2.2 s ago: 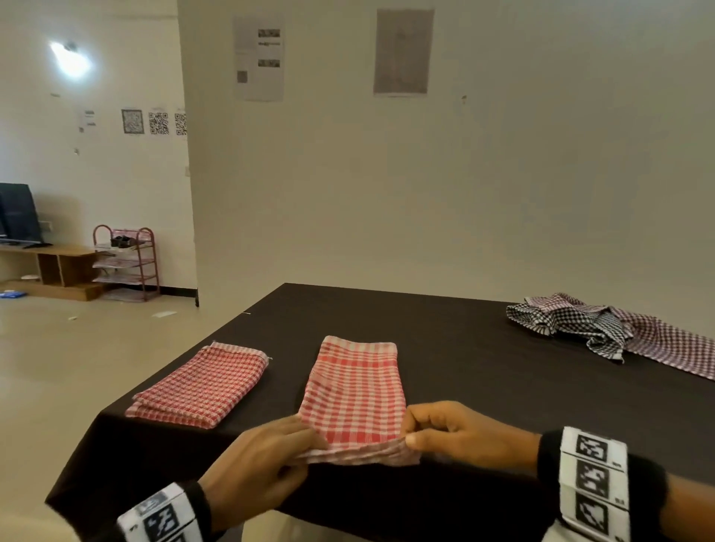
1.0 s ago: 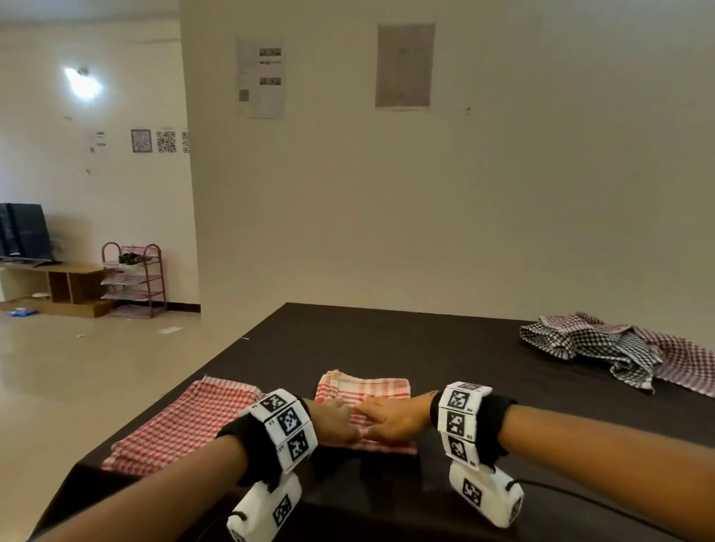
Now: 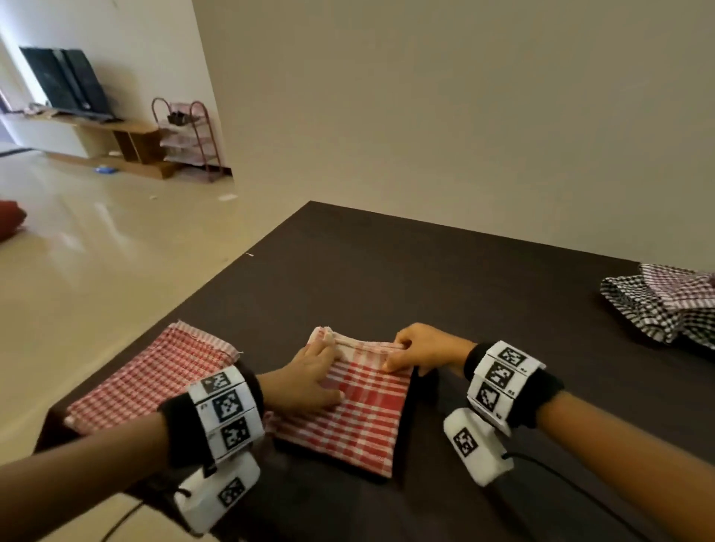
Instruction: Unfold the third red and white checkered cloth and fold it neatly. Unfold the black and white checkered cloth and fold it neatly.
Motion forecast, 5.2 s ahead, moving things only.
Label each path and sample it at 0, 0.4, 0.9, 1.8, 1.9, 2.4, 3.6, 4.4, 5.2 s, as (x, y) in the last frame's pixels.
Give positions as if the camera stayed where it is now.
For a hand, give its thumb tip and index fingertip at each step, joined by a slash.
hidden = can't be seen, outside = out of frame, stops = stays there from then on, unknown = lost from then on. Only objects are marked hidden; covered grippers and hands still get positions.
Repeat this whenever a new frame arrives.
red and white plaid cloth: (349, 402) (353, 321) (324, 222) (325, 211) (325, 210) (320, 216) stops
black and white checkered cloth: (654, 313) (654, 313) (654, 313) (654, 313) (654, 313) (654, 313) (681, 319) (499, 273) (530, 402)
left hand: (349, 392)/(344, 346) (344, 307)/(328, 319) (313, 214)/(313, 216) (319, 218)/(320, 208) (324, 218)/(318, 209) (387, 228)/(384, 214) outside (535, 110)/(525, 130) (341, 368)/(344, 357)
right hand: (380, 366)/(391, 359) (372, 298)/(382, 287) (348, 209)/(345, 205) (323, 219)/(328, 211) (324, 211)/(334, 213) (414, 224)/(425, 213) outside (611, 349)/(580, 321) outside

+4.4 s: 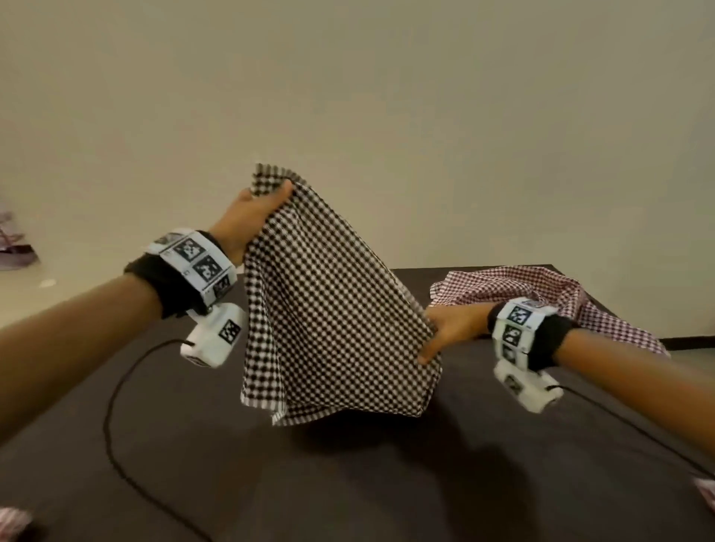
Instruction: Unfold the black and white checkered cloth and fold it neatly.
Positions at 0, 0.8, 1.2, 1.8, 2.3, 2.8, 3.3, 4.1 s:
black and white checkered cloth: (330, 313) (362, 412) (365, 503) (375, 449) (374, 453) (380, 479) (315, 480) (313, 453)
left hand: (293, 182)/(299, 195) (140, 490)/(147, 473) (218, 444)/(214, 466) (236, 372)/(232, 357) (279, 412)/(272, 377) (304, 512)/(296, 462) outside/(573, 504) (505, 502)/(508, 500)
right hand: (417, 356)/(396, 337) (592, 482)/(571, 476) (553, 448)/(533, 452) (483, 374)/(501, 366) (452, 423)/(454, 384) outside (594, 496)/(607, 507) (467, 378)/(475, 389)

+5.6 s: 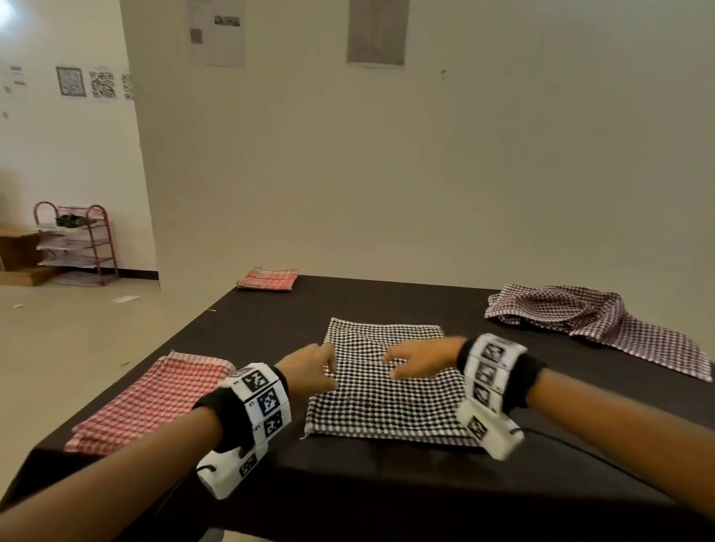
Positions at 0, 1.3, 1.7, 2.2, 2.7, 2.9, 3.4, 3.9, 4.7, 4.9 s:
black and white checkered cloth: (385, 382) (398, 380) (415, 381) (410, 370) (412, 379) (413, 366) (415, 379) (415, 379) (380, 363) (364, 370)
left hand: (337, 384)/(333, 372) (402, 439)/(395, 406) (357, 426)/(357, 415) (349, 334)/(340, 338) (366, 339)/(361, 313) (408, 401)/(395, 377) (383, 370)/(371, 351) (395, 365)/(377, 357) (366, 333)/(395, 348) (334, 330)/(363, 344)
right hand: (386, 372)/(380, 357) (472, 412)/(462, 408) (482, 401)/(494, 408) (480, 353)/(487, 362) (453, 350)/(457, 345) (405, 380)/(406, 387) (420, 353)/(430, 336) (457, 371)/(474, 361) (377, 337)/(381, 336) (336, 341)/(333, 351)

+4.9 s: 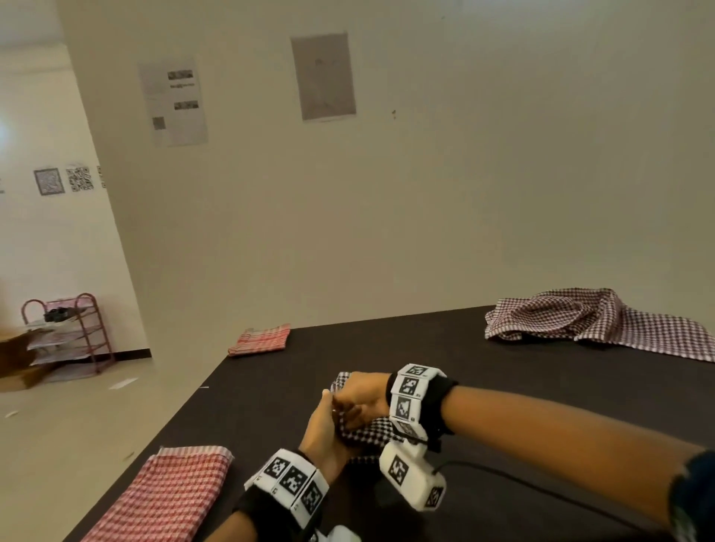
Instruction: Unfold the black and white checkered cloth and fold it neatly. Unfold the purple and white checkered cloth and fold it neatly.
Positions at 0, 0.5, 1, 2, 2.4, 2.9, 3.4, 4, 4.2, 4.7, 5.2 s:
black and white checkered cloth: (366, 427) (365, 427) (374, 403) (372, 422) (392, 373) (398, 310) (398, 313) stops
purple and white checkered cloth: (541, 316) (541, 316) (541, 316) (541, 316) (541, 316) (541, 316) (541, 316) (541, 316) (540, 318) (477, 299) (425, 365)
left hand: (328, 388)/(362, 396) (343, 431)/(334, 394) (349, 431)/(345, 413) (357, 438)/(332, 414) (377, 370)/(374, 374) (386, 307)/(380, 313) (400, 322)/(392, 325) (482, 324)/(473, 312) (506, 334)/(490, 333) (476, 279)/(461, 278) (363, 337)/(356, 335)
right hand: (333, 400)/(331, 411) (383, 425)/(365, 399) (394, 436)/(397, 424) (400, 413)/(415, 417) (411, 369)/(413, 373) (412, 304)/(415, 310) (402, 305)/(407, 320) (534, 355)/(530, 331) (523, 327)/(525, 331) (481, 320)/(485, 290) (488, 295)/(483, 304)

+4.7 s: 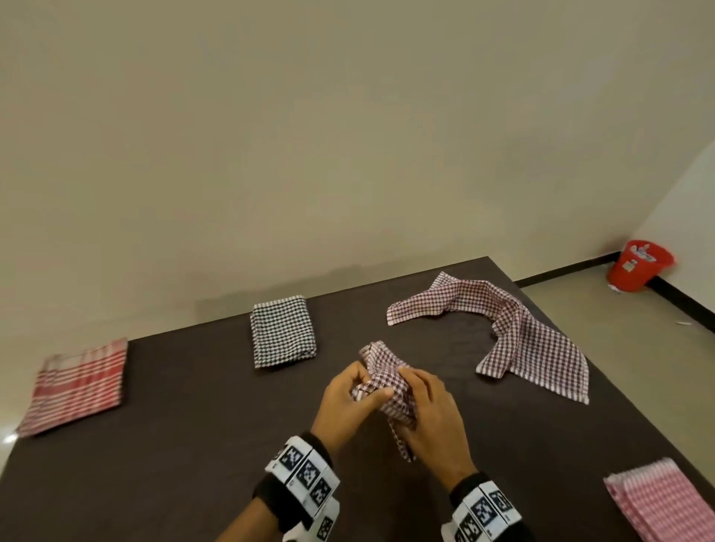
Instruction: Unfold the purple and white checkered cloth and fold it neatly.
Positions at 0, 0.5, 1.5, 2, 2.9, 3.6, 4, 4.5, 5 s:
purple and white checkered cloth: (388, 388) outside (319, 446) outside (339, 539) outside (337, 534) outside outside
left hand: (391, 390)/(371, 392) (228, 539)/(216, 528) (136, 427)/(168, 394) outside (254, 484)/(236, 454) outside outside outside outside
right hand: (389, 422)/(398, 372) (409, 495)/(401, 508) (473, 411)/(460, 400) outside (379, 440)/(391, 406) outside outside outside (476, 462)/(467, 450)

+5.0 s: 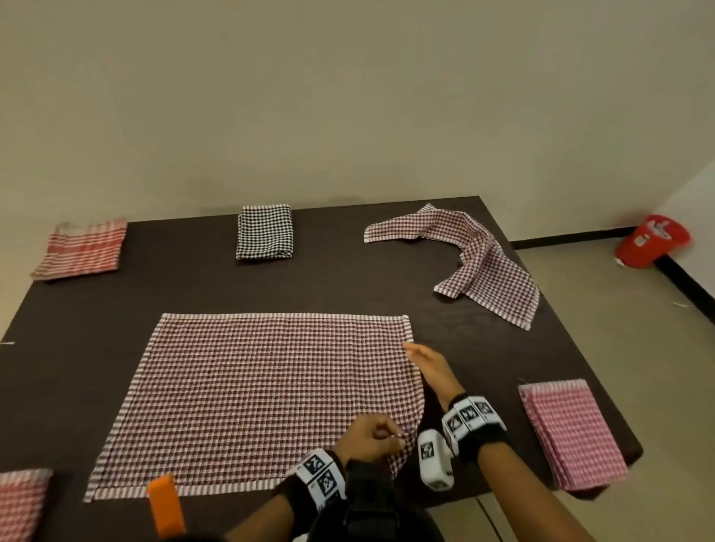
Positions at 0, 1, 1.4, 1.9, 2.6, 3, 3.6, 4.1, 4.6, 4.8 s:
purple and white checkered cloth: (274, 400) (210, 405) (198, 400) (199, 405) (204, 431) (214, 426) (209, 429) (206, 429) (197, 424) (185, 455)
left hand: (398, 442)/(397, 440) (103, 477)/(94, 482) (106, 478)/(102, 471) (118, 460)/(119, 428) (182, 447)/(188, 402) (201, 395)/(191, 361) (183, 504)/(189, 468) (183, 516)/(184, 492) outside/(189, 512) outside/(138, 528)
right hand: (408, 355)/(405, 348) (126, 348)/(153, 324) (211, 417)/(225, 384) (270, 455)/(275, 468) (226, 429)/(242, 386) (224, 379)/(237, 343) (258, 518)/(257, 463) (277, 517)/(247, 507) (252, 505)/(250, 497) (261, 531)/(238, 532)

